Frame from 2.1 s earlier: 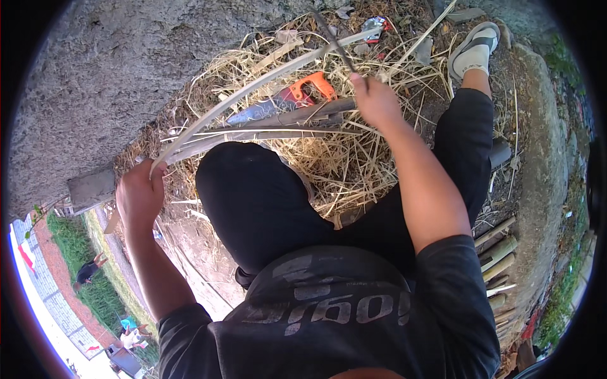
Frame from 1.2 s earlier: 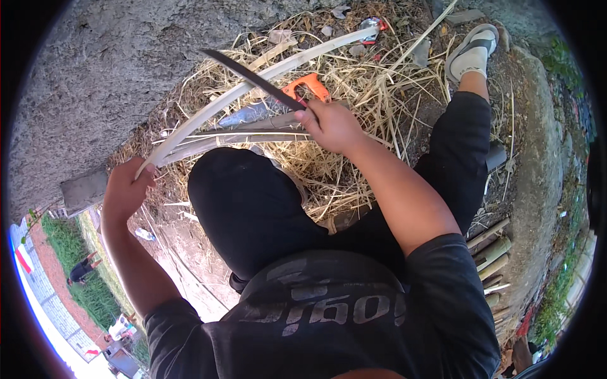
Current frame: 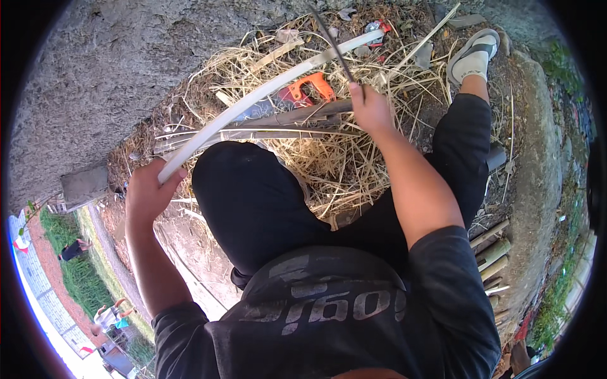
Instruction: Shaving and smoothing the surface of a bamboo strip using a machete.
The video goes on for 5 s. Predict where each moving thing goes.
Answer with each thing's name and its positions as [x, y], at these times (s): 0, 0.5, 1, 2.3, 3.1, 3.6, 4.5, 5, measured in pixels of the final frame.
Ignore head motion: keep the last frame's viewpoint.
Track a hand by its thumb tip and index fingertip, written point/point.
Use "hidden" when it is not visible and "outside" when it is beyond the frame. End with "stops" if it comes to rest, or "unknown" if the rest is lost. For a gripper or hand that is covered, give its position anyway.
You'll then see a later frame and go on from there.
machete with wooden handle: [340, 55] [306, 70] [257, 95] [341, 56] [340, 69] [311, 65] [304, 70] [331, 66]
thin shaved bamboo strip: [245, 103] [249, 106] [239, 104] [245, 100] [226, 119] [224, 116] stops
left hand: [183, 167]/[170, 170] [185, 167]/[171, 175] [179, 161]/[165, 170] [176, 163]/[162, 173] [158, 186]/[146, 195] [155, 185]/[143, 195] [159, 186]/[150, 191] [154, 184]/[142, 188]
right hand: [350, 83]/[356, 98] [330, 99]/[343, 103] [303, 116]/[318, 117] [352, 79]/[354, 95] [356, 90]/[363, 102] [331, 91]/[339, 104] [326, 94]/[335, 106] [339, 89]/[346, 103]

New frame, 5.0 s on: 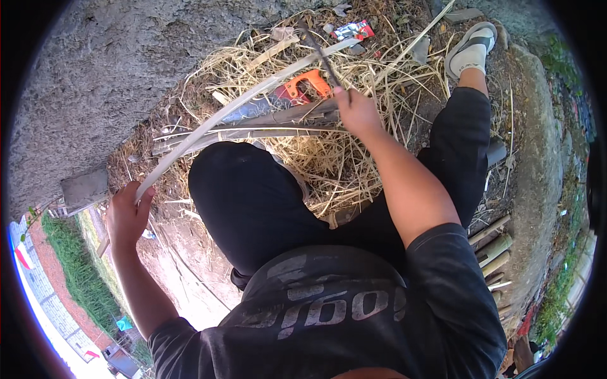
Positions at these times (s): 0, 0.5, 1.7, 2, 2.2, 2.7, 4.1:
machete with wooden handle: [326, 63] [330, 68] [322, 73] [285, 83] [312, 80] [290, 86] [342, 4]
thin shaved bamboo strip: [216, 118] [198, 136] [200, 145] [202, 144] [202, 145] [205, 148] [173, 123]
left hand: [152, 186]/[140, 191] [136, 201]/[125, 218] [139, 210]/[131, 227] [139, 212]/[133, 228] [141, 212]/[134, 230] [142, 218]/[136, 235] [165, 140]/[150, 137]
right hand: [335, 86]/[343, 100] [339, 90]/[348, 104] [332, 93]/[340, 106] [311, 101]/[322, 113] [328, 98]/[337, 108] [314, 107]/[326, 110] [353, 64]/[366, 68]

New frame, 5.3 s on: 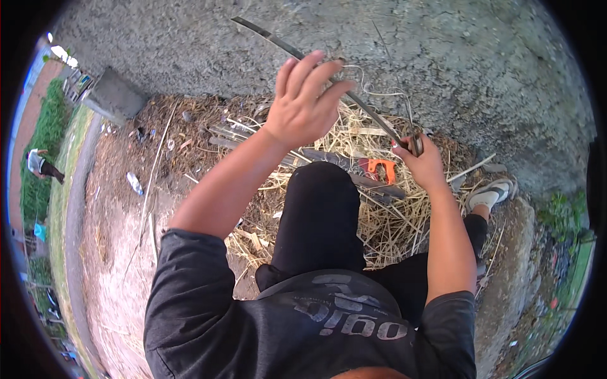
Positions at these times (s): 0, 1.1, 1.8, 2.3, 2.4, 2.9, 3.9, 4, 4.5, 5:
machete with wooden handle: [403, 99] [394, 124] [432, 98] [538, 112] [545, 121] [465, 185] [389, 160] [364, 158] [380, 170] [443, 166]
thin shaved bamboo strip: [353, 97] [367, 156] [395, 110] [463, 107] [465, 109] [312, 149] [298, 159] [297, 159] [296, 160] [280, 159]
left hand: [335, 98]/[341, 89] [387, 132]/[381, 126] [344, 130]/[325, 102] [441, 140]/[438, 121] [441, 127]/[442, 116] [295, 153]/[289, 148] [263, 164]/[256, 161] [263, 164]/[255, 160] [262, 165]/[253, 164] [254, 163]/[249, 154]
right hand: [398, 148]/[407, 143] [389, 176]/[401, 173] [409, 140]/[420, 139] [504, 80]/[510, 107] [515, 87]/[518, 112] [454, 187]/[447, 194] [392, 182]/[390, 193] [378, 184]/[378, 194] [388, 183]/[387, 193] [438, 176]/[432, 190]

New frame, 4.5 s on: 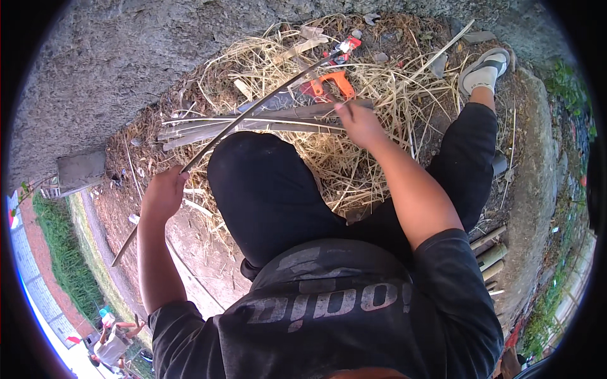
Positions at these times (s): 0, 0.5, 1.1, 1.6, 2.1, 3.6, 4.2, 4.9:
machete with wooden handle: [324, 90] [403, 53] [441, 63] [436, 69] [437, 68] [434, 69] stops
thin shaved bamboo strip: [217, 139] [205, 145] [244, 109] hidden hidden hidden hidden hidden
left hand: [184, 171]/[180, 172] [183, 168]/[177, 160] [204, 118]/[205, 103] [246, 129]/[242, 118] [233, 122]/[231, 114] [237, 133]/[242, 124] [233, 129]/[240, 116] [241, 134]/[244, 127]
right hand: [340, 101]/[348, 111] [401, 69]/[403, 88] [456, 97]/[446, 114] [449, 101]/[441, 120] stops

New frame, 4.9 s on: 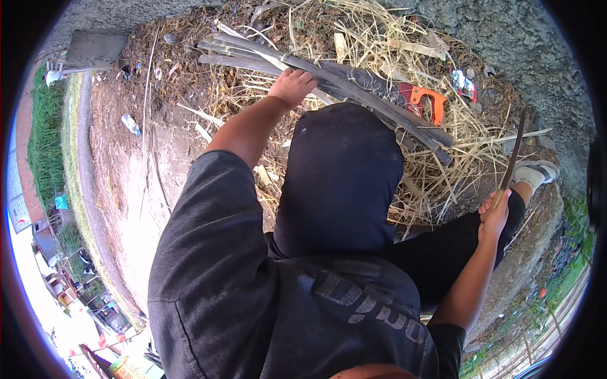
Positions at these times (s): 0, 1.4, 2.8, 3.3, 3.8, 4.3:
machete with wooden handle: [514, 156] [516, 161] [513, 161] [515, 160] [522, 144] [555, 209]
bunch of grey bamboo strips: [327, 83] [343, 89] [338, 89] [341, 84] [336, 63] [336, 63]
left hand: [306, 87]/[312, 82] [335, 85]/[349, 74] [335, 93]/[342, 72] [329, 85]/[336, 64] [327, 59]/[323, 46] [454, 298]/[483, 221]
right hand: [510, 187]/[494, 193] [512, 188]/[495, 193] [510, 187]/[494, 192] [512, 188]/[495, 194] [524, 188]/[495, 188] [532, 287]/[479, 237]

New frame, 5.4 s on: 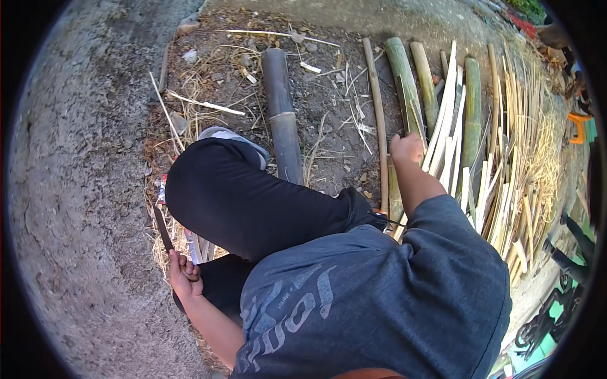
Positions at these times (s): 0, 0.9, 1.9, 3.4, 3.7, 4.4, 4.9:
machete with wooden handle: [166, 239] [125, 230] [120, 257] [138, 245] [136, 246] [107, 228] [102, 199]
dark bamboo strip with node: [410, 147] [427, 95] hidden [135, 233] [126, 231] [119, 226] [126, 229]
left hand: [167, 247]/[177, 256] [138, 240]/[148, 247] [136, 257]/[141, 250] [145, 245]/[146, 242] [142, 245]/[140, 243] [139, 244]/[135, 243] [147, 241]/[140, 245]
right hand: [399, 135]/[408, 133] [420, 94]/[427, 92] unknown

